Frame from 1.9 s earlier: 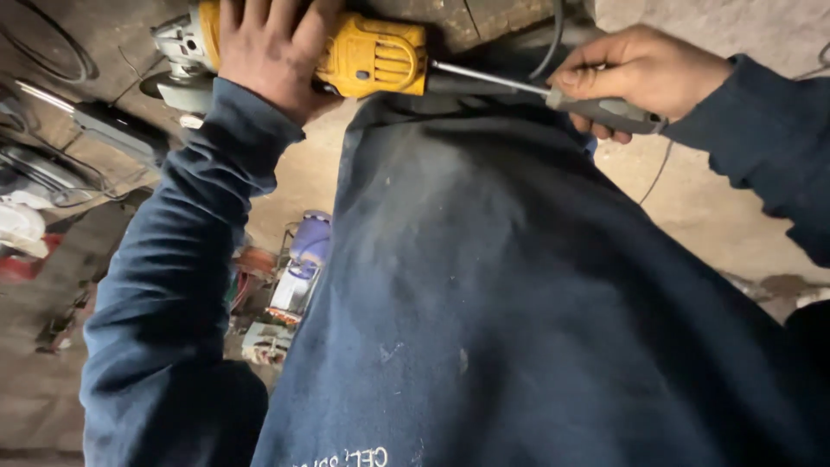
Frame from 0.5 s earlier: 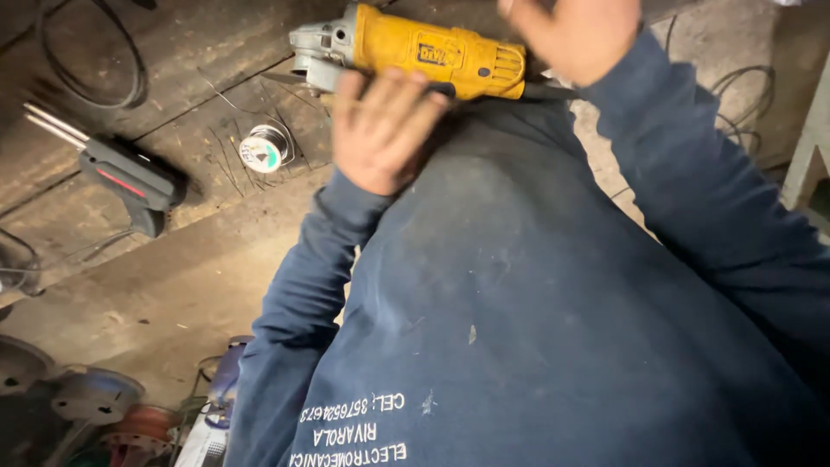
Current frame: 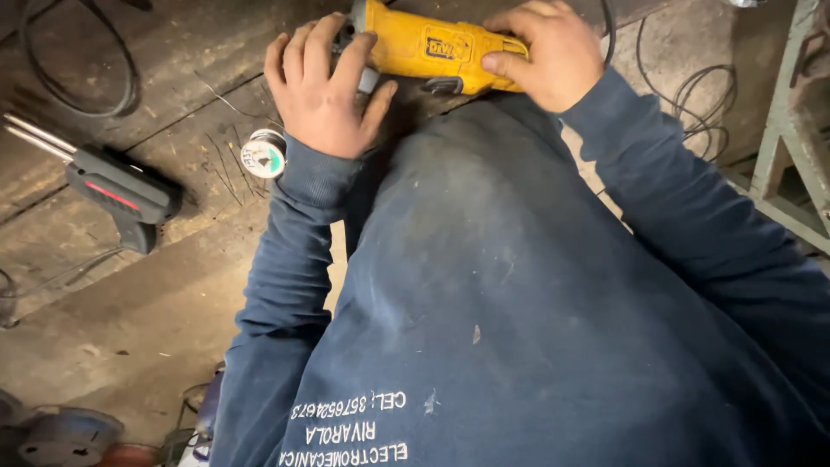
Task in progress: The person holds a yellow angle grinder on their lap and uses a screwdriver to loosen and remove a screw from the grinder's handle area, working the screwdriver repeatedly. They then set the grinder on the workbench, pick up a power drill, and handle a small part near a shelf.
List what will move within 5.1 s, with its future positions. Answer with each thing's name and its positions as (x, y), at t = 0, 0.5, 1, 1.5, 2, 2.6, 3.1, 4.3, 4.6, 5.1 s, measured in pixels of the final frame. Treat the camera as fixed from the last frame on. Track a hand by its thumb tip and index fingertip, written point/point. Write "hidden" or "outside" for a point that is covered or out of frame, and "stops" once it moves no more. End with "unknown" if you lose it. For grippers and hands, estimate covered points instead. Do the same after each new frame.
small yellow angle grinder with cord: (415, 47) (414, 42) (403, 41) (384, 33) (405, 27) (438, 33) (439, 35) (433, 41) (433, 44) (427, 39)
left hand: (388, 90)/(367, 35) (382, 78)/(372, 46) (379, 69)/(368, 36) (421, 106)/(419, 74) (428, 75)/outside (445, 81)/outside (447, 84)/outside (428, 85)/outside (437, 89)/(463, 8) (438, 77)/(455, 7)
right hand: (494, 60)/(498, 27) (495, 65)/(506, 30) (435, 94)/(440, 6) (441, 90)/outside (499, 79)/(522, 5) (492, 81)/(509, 5) (498, 84)/(512, 8) (500, 87)/(503, 11) stops

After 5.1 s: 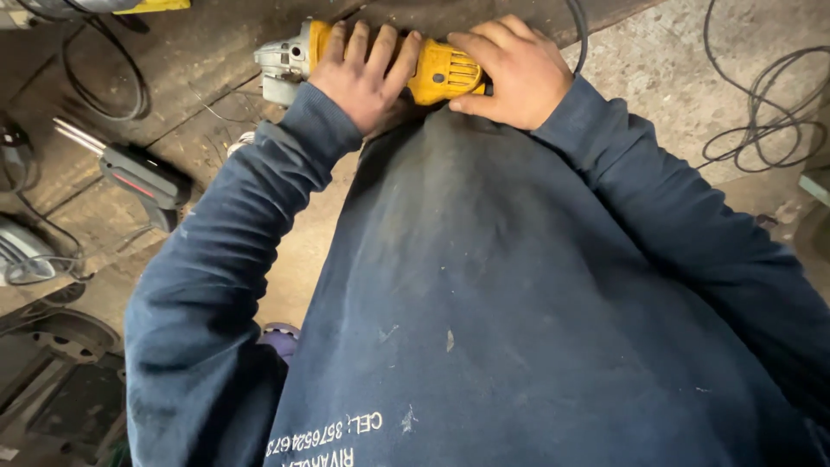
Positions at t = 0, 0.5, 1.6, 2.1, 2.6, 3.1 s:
small yellow angle grinder with cord: (383, 62) (381, 66) (374, 67) (371, 71) stops
left hand: (400, 97)/(406, 32) (375, 115)/(406, 31) (392, 112)/(404, 36) (394, 111)/(402, 38) (373, 115)/(402, 39) (380, 117)/(396, 43)
right hand: (455, 107)/(453, 37) (453, 106)/(452, 38) (447, 110)/(440, 39) (446, 110)/(439, 40) stops

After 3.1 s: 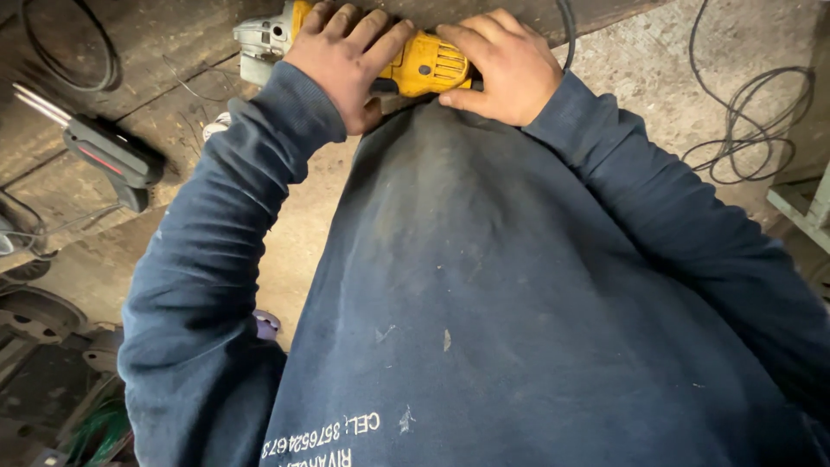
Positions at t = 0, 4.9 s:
small yellow angle grinder with cord: (371, 53) (249, 46)
right hand: (445, 102)/(443, 29) (259, 102)/(259, 11)

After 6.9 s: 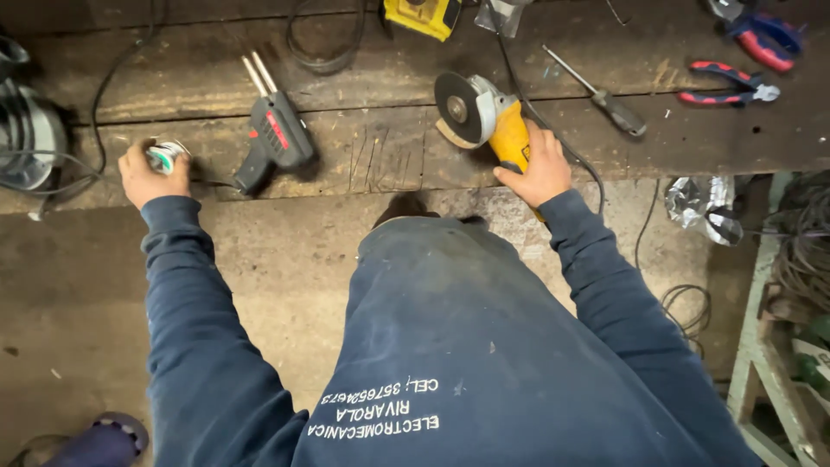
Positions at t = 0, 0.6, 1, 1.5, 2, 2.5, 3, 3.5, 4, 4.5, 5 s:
solder wire spool: (163, 158) (182, 167) (179, 171) (185, 166) (188, 168) stops
left hand: (183, 157)/(153, 142) (202, 161)/(172, 152) (195, 166)/(169, 158) (197, 164)/(175, 158) (199, 164)/(178, 160) (201, 160)/(179, 158) (203, 160)/(178, 160) (202, 161)/(178, 160) (202, 164)/(178, 162) (203, 163)/(183, 160) (205, 160)/(185, 156)

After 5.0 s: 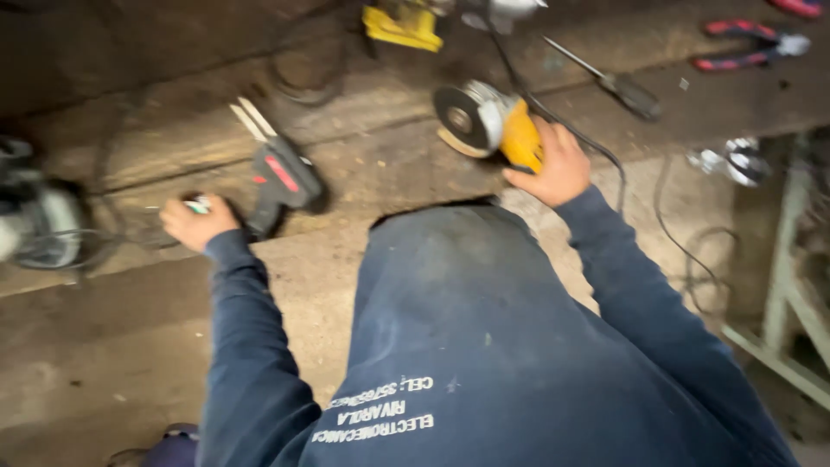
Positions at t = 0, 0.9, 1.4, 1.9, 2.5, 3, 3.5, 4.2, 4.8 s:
small yellow angle grinder with cord: (515, 132) (503, 143) (502, 145) (488, 144) (539, 120) (638, 210) (675, 268) (611, 325) (615, 336)
solder wire spool: (197, 205) hidden hidden hidden (305, 305) (305, 305) (305, 305) hidden hidden
left hand: (208, 196)/(188, 194) outside unknown
right hand: (505, 174)/(532, 116) (491, 177)/(519, 120) (488, 179)/(517, 121) (478, 176)/(508, 120) (527, 148)/(551, 103) (620, 208)/(648, 179) (673, 291)/(674, 243) (617, 342)/(623, 312) (618, 349)/(629, 319)

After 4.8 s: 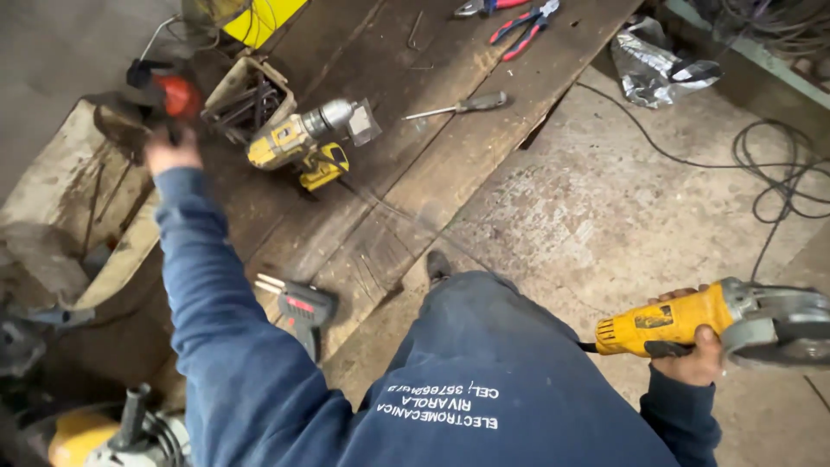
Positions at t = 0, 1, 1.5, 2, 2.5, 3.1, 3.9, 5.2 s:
small yellow angle grinder with cord: (690, 319) (664, 317) (670, 329) (711, 325) (663, 312) (637, 181) (617, 314) (628, 266)
left hand: (185, 123)/(179, 124) (401, 213)/(428, 208) (483, 242)/(488, 236) (493, 261)/(493, 239) (640, 347)/(660, 290) (647, 234)/(666, 180) (589, 347)/(626, 286) (616, 308)/(628, 247)
right hand: (699, 330)/(694, 294) (669, 308)/(674, 294) (678, 328)/(666, 308) (749, 357)/(680, 306) (695, 340)/(688, 266) (617, 366)/(620, 359) outside (778, 415)/outside

